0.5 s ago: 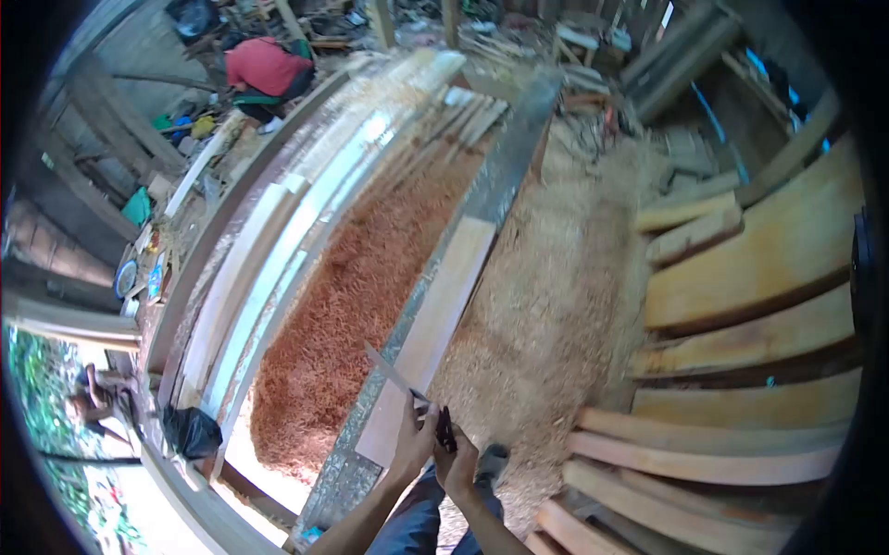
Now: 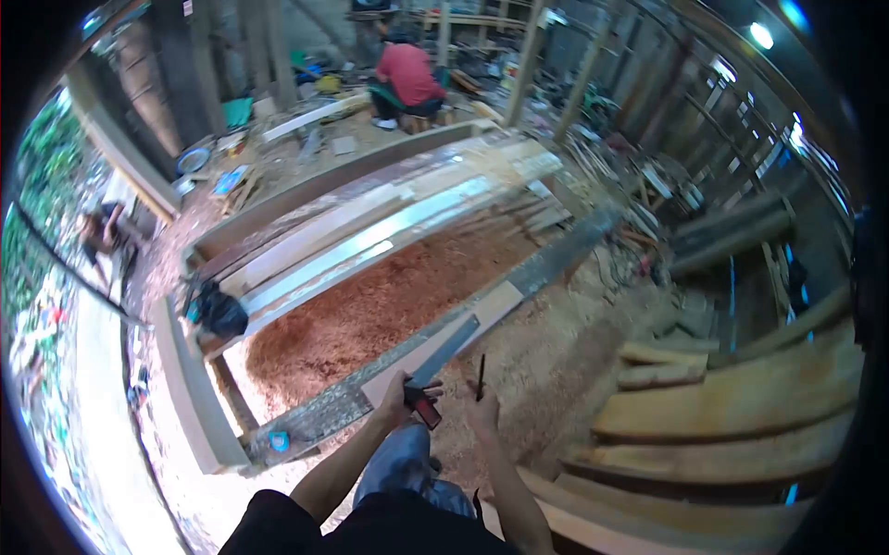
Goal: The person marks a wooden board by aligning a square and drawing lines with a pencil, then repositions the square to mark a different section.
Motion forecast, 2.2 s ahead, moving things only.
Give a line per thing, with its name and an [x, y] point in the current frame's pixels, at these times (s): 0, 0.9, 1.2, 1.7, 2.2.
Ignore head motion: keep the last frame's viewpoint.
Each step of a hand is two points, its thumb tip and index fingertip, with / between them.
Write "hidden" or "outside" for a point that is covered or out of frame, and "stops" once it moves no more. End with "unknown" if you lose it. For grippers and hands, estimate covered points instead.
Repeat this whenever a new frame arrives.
metal try square with dark handle: [436, 361] [403, 352] [414, 358] [412, 370] [398, 378]
black pencil: [481, 376] [398, 349] [407, 361] [427, 364] [406, 363]
left hand: [409, 372]/[433, 378] [387, 374]/[395, 372] [414, 392]/[415, 388] [429, 392]/[429, 390] [416, 391]/[414, 391]
right hand: [463, 387]/[466, 383] [417, 351]/[397, 339] [423, 355]/[405, 352] [428, 356]/[410, 364] [408, 357]/[388, 368]

